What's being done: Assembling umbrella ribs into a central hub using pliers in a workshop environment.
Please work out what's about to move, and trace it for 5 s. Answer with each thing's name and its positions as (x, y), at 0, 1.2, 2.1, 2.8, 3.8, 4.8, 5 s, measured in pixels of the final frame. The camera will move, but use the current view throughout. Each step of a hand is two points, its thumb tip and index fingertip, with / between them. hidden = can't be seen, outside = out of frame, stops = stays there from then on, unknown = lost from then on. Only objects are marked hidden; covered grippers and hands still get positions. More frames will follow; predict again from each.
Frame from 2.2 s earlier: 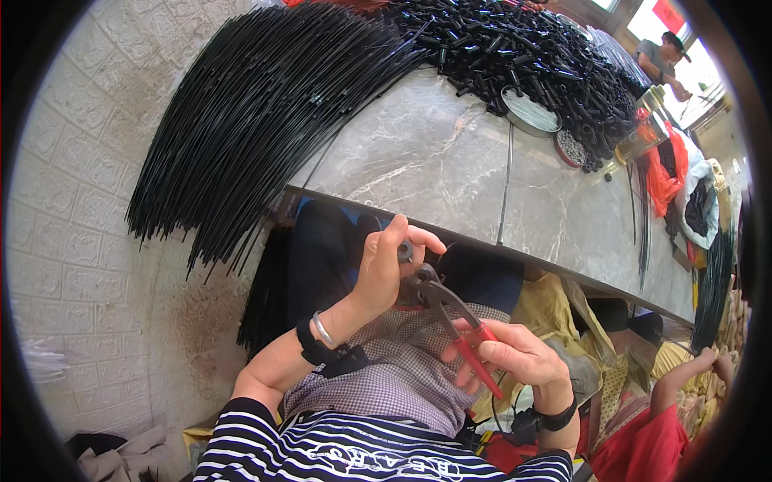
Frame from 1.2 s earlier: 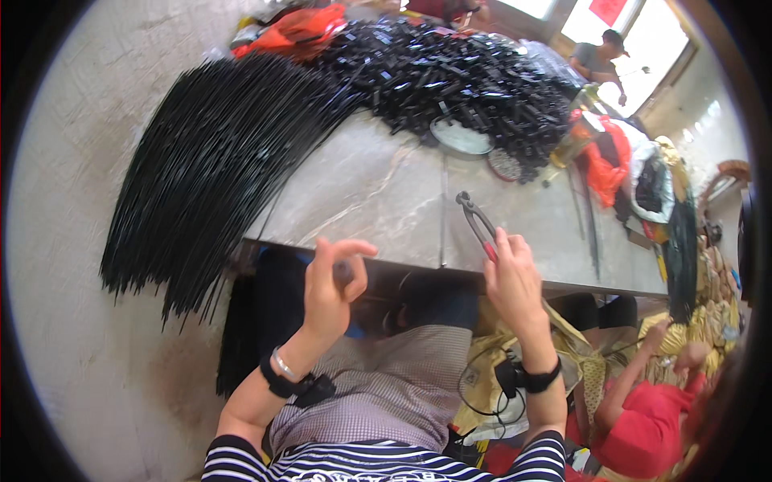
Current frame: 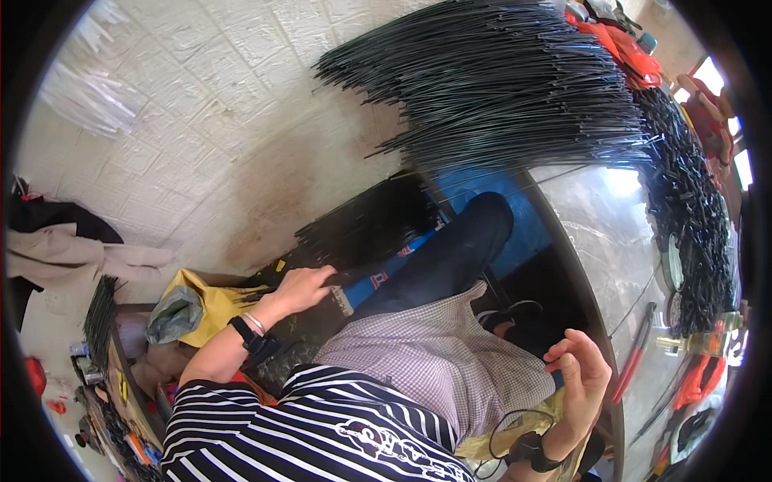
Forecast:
left hand: (331, 290)/(334, 274) (510, 165)/(520, 160) (522, 198)/(526, 187) (516, 208)/(511, 194) (518, 203)/(510, 194) (539, 168)/(538, 155) (544, 164)/(533, 156)
right hand: (564, 354)/(571, 328) (532, 315)/(529, 301) (534, 212)/(518, 209) (531, 213)/(516, 206) (537, 207)/(519, 201) (527, 196)/(520, 199) (526, 197)/(519, 197)

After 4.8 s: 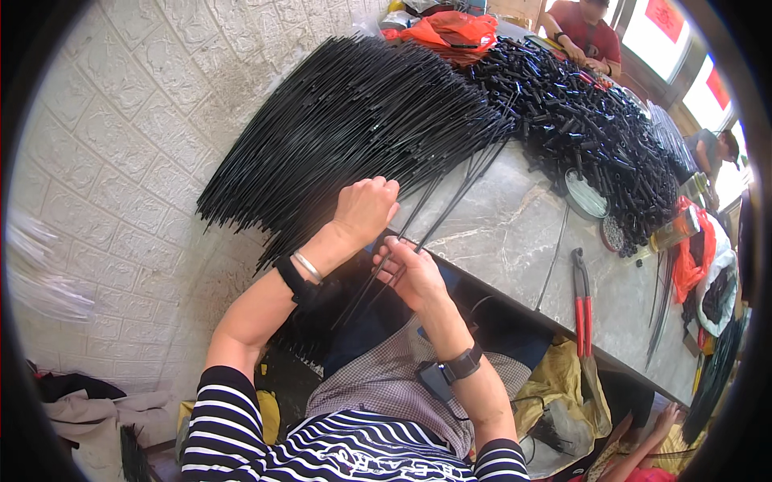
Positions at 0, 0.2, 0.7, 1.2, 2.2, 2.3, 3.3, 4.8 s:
bunch of black umbrella ribs: (420, 229) (421, 228) (417, 220) (441, 210) (652, 179) (649, 173) (585, 165) (620, 201)
left hand: (396, 206)/(388, 197) (398, 201)/(385, 199) (410, 203)/(403, 204) (461, 185)/(460, 135) (444, 146)/(441, 104) (446, 148)/(442, 104) (591, 186)/(582, 192) (528, 123)/(538, 164)
right hand: (393, 237)/(389, 243) (392, 238)/(387, 241) (396, 223)/(379, 229) (422, 226)/(412, 233) (642, 216)/(628, 202) (636, 214)/(622, 203) (551, 234)/(533, 241) (593, 244)/(577, 232)

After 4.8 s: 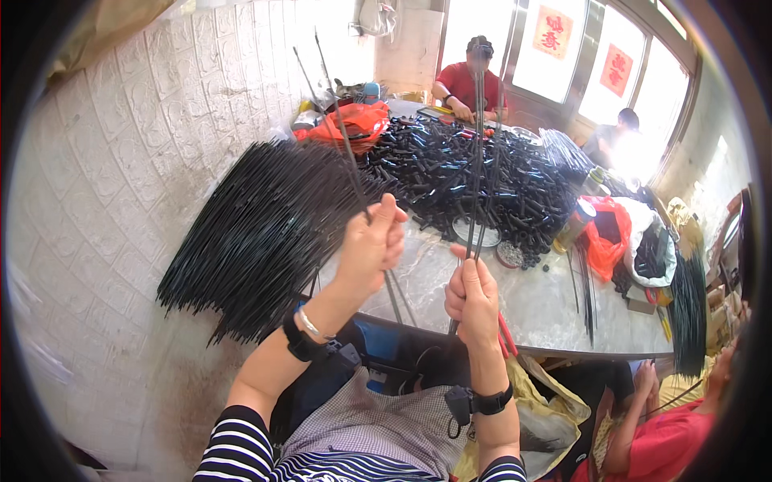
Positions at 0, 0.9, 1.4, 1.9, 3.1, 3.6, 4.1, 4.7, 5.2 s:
bunch of black umbrella ribs: (474, 223) (441, 262) (388, 268) (417, 275) (462, 267) (473, 289) (435, 267) stops
left hand: (383, 194)/(400, 219) (451, 259)/(451, 271) (418, 265)/(397, 206) (436, 276)/(437, 253) (425, 261)/(417, 258) (430, 261)/(426, 271) (434, 269)/(426, 277) (443, 289)/(450, 240) (446, 308)/(461, 275)
right hand: (467, 263)/(452, 259) (442, 327)/(427, 330) (414, 363)/(397, 360) (430, 352)/(414, 342) (458, 338)/(446, 327) (473, 327)/(461, 322) (447, 326)/(433, 323) (432, 348)/(419, 341) (437, 374)/(422, 359)

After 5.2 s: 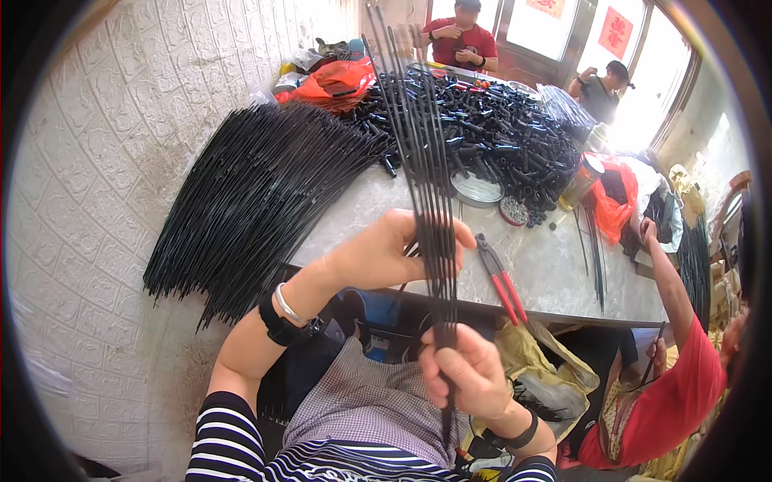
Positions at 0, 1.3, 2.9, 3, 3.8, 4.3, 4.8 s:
bunch of black umbrella ribs: (434, 229) (497, 256) (434, 226) (432, 227) (425, 267) (424, 264) (418, 272)
left hand: (451, 273)/(466, 234) (349, 181)/(326, 229) (448, 224)/(463, 213) (433, 260)/(455, 244) (401, 277)/(409, 272) (393, 275)/(402, 271) (360, 219)/(365, 214)
right hand: (443, 351)/(425, 334) (484, 286)/(467, 289) (419, 316)/(410, 315) (407, 315)/(401, 316) (404, 328)/(397, 328) (399, 329)/(392, 329) (395, 332)/(387, 332)

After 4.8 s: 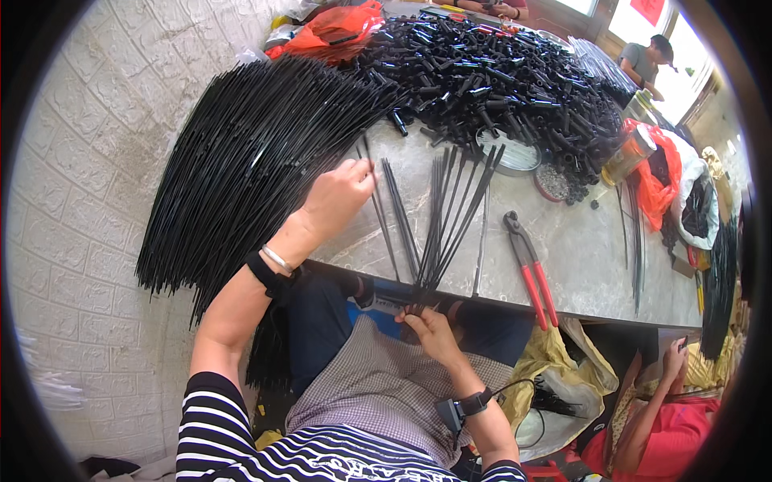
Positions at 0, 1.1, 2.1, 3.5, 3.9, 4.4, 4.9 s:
bunch of black umbrella ribs: (437, 247) (428, 244) (430, 257) (420, 267) stops
thin metal wire: hidden hidden hidden (509, 142) (457, 173) (460, 169) (442, 166)
left hand: (365, 189)/(372, 181) (425, 307)/(450, 302) (419, 306)/(459, 307) (412, 303)/(456, 303) (416, 302)/(455, 300) (417, 302)/(454, 301) (411, 301)/(455, 302)
right hand: (408, 316)/(400, 315) (411, 310)/(403, 297) (434, 224)/(425, 201) (514, 145)/(515, 145) (471, 181)/(468, 179) (471, 175)/(468, 172) (455, 164)/(452, 164)

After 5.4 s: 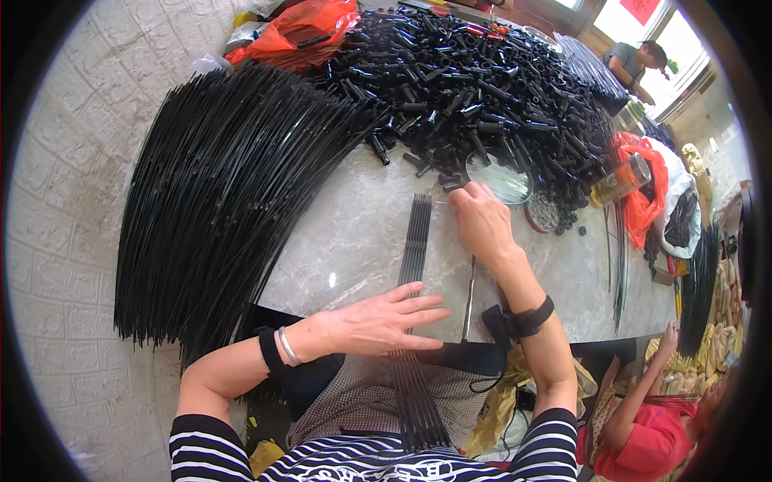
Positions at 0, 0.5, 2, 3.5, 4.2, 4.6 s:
left hand: (402, 346)/(440, 342) (403, 336)/(442, 343) (399, 335)/(441, 344) (400, 338)/(441, 344) (396, 334)/(441, 345) (394, 331)/(439, 344)
right hand: (461, 208)/(455, 203) (458, 208)/(452, 205) (454, 210)/(448, 205) (448, 204)/(443, 201) (444, 204)/(439, 199) (456, 208)/(455, 201)

